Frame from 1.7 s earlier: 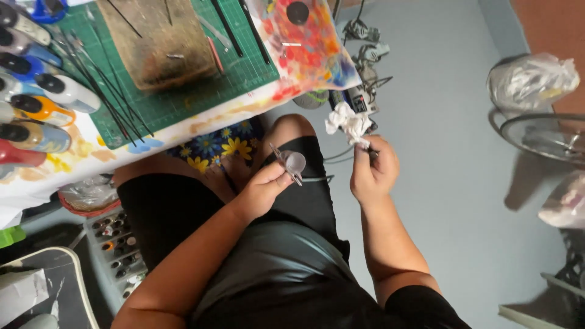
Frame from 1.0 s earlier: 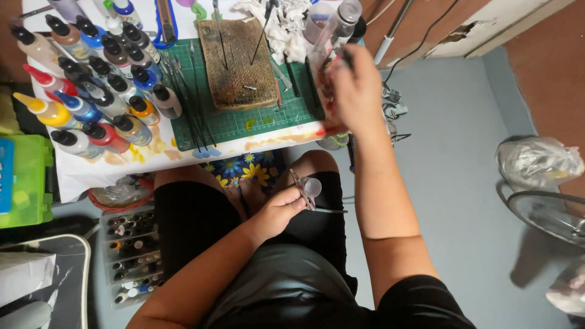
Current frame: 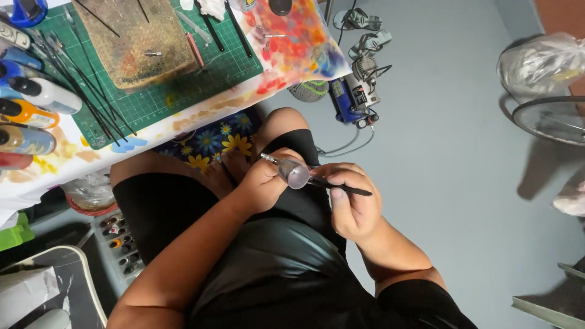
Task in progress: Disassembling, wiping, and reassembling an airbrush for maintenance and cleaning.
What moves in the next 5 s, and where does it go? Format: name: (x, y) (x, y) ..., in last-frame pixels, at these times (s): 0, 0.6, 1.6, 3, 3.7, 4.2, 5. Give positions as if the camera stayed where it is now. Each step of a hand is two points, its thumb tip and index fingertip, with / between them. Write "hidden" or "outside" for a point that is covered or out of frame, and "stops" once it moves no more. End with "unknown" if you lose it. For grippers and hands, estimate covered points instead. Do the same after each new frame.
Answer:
silver airbrush with clear cup: (287, 169) (291, 168) (328, 135) (325, 137) stops
thin black paintbrush: (342, 187) (338, 188) (366, 129) (363, 133) stops
left hand: (298, 167)/(305, 175) (299, 165)/(305, 175) (324, 147)/(326, 148) (322, 149)/(323, 146) (321, 151)/(322, 149) stops
right hand: (337, 187)/(331, 181) (328, 185)/(322, 177) (364, 130)/(362, 129) (357, 132)/(354, 130) stops

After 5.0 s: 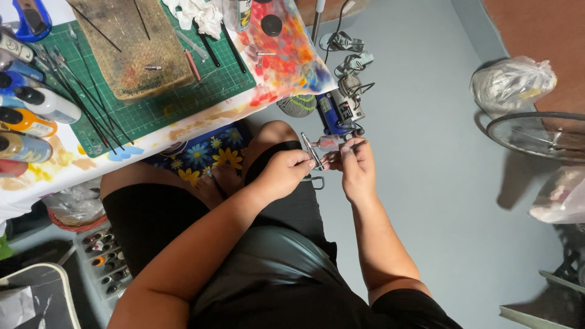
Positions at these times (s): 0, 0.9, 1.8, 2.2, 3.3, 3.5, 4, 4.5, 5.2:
silver airbrush with clear cup: (314, 151) (315, 152) (313, 152) (311, 153) (257, 153) (248, 166) (239, 173) (248, 182) (263, 200)
thin black paintbrush: (351, 146) (354, 147) (352, 145) (347, 146) (364, 146) (346, 140) (294, 68) (268, 63) (304, 98)
left hand: (312, 164)/(314, 163) (314, 163)/(316, 162) (312, 163)/(314, 165) (309, 164)/(312, 165) (265, 161)/(272, 160) (260, 168)/(267, 172) (252, 169)/(254, 179) (254, 181)/(250, 186) (263, 213)/(245, 217)
right hand: (346, 147)/(343, 146) (347, 147)/(343, 145) (343, 146)/(341, 144) (340, 147)/(337, 147) (370, 140)/(365, 141) (351, 133)/(346, 132) (285, 70)/(283, 62) (268, 72)/(272, 65) (303, 88)/(303, 74)

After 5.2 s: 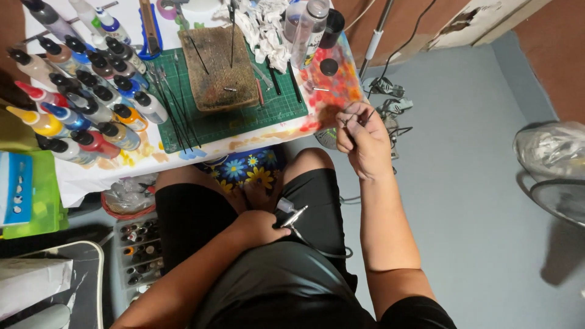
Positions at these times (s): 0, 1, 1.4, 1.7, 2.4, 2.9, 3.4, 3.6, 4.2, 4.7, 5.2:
crumpled white tissue: (276, 51) (276, 51) (276, 51) (276, 51) (279, 54) (286, 60) (292, 111) (293, 118) (294, 126) (282, 125) (281, 131)
thin black paintbrush: (347, 131) (310, 174) (297, 91) (324, 53) (297, 68) (318, 70) (330, 118) (328, 127) (321, 138) (342, 105) (342, 85)
tiny metal airbrush nozzle: (346, 116) (298, 163) (277, 156) (252, 156) (252, 151) (251, 145) (287, 131) (297, 149) (291, 141) (280, 138) (279, 149)
left hand: (289, 231)/(272, 232) (293, 157)/(295, 151) (270, 151)/(274, 150) (250, 153)/(254, 154) (247, 148)/(254, 152) (249, 145)/(251, 143) (285, 130)/(286, 128) (295, 149)/(296, 147) (288, 139)/(290, 135) (278, 138)/(278, 136) (277, 147)/(277, 145)
right hand: (348, 122)/(350, 110) (296, 166)/(302, 158) (292, 91)/(292, 83) (311, 51)/(313, 43) (291, 77)/(295, 67) (304, 74)/(303, 85) (314, 121)/(312, 126) (312, 133)/(312, 139) (309, 146)/(309, 134) (329, 105)/(322, 104) (332, 90)/(334, 87)

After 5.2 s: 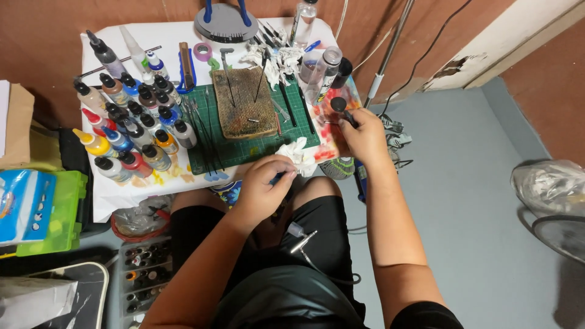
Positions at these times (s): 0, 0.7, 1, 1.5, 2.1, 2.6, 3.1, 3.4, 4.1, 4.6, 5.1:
crumpled white tissue: (298, 155) (280, 182) (273, 167) (295, 166) (300, 150) stops
thin black paintbrush: (349, 118) (285, 109) (312, 109) (357, 169) (344, 150) (333, 150) (334, 152) (327, 151) (325, 152) (334, 151) (318, 129)
clear plastic pipette: (281, 110) (278, 107) (289, 123) (317, 163) (317, 146) (311, 146) (312, 146) (311, 147) (312, 146) (316, 146) (304, 118)
tiny metal airbrush nozzle: (295, 172) (279, 196) (273, 185) (291, 168) (299, 151) (297, 152) (296, 151) hidden hidden hidden hidden
left hand: (293, 170)/(294, 168) (276, 195)/(277, 194) (271, 182)/(272, 181) (290, 168)/(291, 166) (299, 154)/(297, 147) (297, 154)/(296, 147) (298, 152)/(295, 149) (295, 152)/(294, 149) stops
right hand: (341, 122)/(342, 119) (281, 117)/(289, 111) (306, 116)/(314, 114) (334, 163)/(338, 155) (331, 146)/(333, 140) (323, 146)/(325, 142) (324, 145)/(323, 142) (323, 150)/(320, 144) (322, 147)/(321, 144) (328, 147)/(325, 143) (316, 128)/(319, 118)

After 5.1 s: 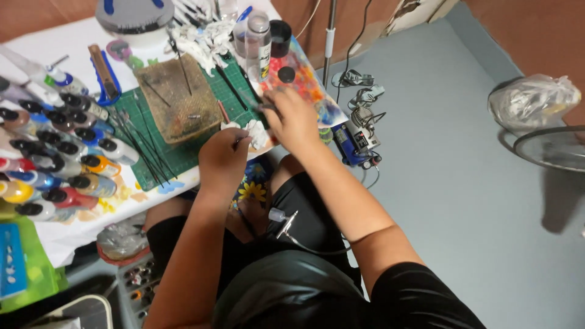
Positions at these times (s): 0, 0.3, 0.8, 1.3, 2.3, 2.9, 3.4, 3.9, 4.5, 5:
crumpled white tissue: (253, 133) (263, 134) (312, 157) (326, 169) (318, 173) (308, 168) (306, 186) (304, 192) (304, 200) (318, 188)
thin black paintbrush: (268, 107) (286, 154) (320, 172) (338, 174) (330, 177) (324, 184) (314, 179) (310, 184) (310, 194) (337, 189)
left hand: (246, 134)/(245, 134) (263, 143)/(258, 141) (305, 161)/(308, 161) (323, 173)/(325, 169) (314, 178)/(313, 174) (305, 183)/(302, 178) (300, 192)/(298, 186) (296, 199)/(299, 192) (300, 205)/(297, 203) (300, 196)/(298, 192)
right hand: (266, 106)/(266, 95) (268, 155)/(270, 150) (314, 157)/(313, 175) (329, 167)/(323, 189) (316, 173)/(315, 186) (310, 176)/(309, 176) (300, 185)/(301, 187) (299, 193)/(303, 196) (299, 200)/(302, 206) (320, 190)/(321, 194)

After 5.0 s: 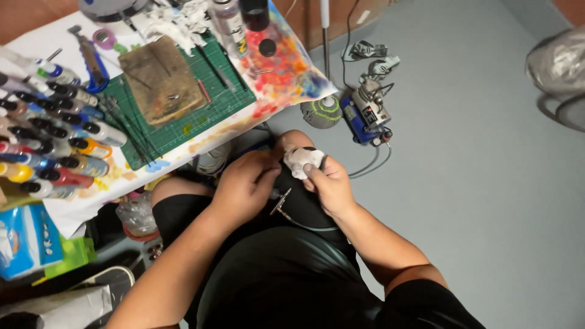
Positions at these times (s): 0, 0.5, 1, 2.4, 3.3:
thin black paintbrush: (323, 163) (328, 162) (327, 163) (313, 175) (300, 190)
left hand: (278, 169)/(277, 166) (291, 170)/(290, 166) (289, 172)/(290, 163) (286, 188)/(291, 182) (294, 180)/(294, 170)
right hand: (306, 164)/(307, 168) (307, 164)/(309, 165) (307, 166)/(310, 166) (299, 181)/(299, 184) (295, 182)/(303, 182)

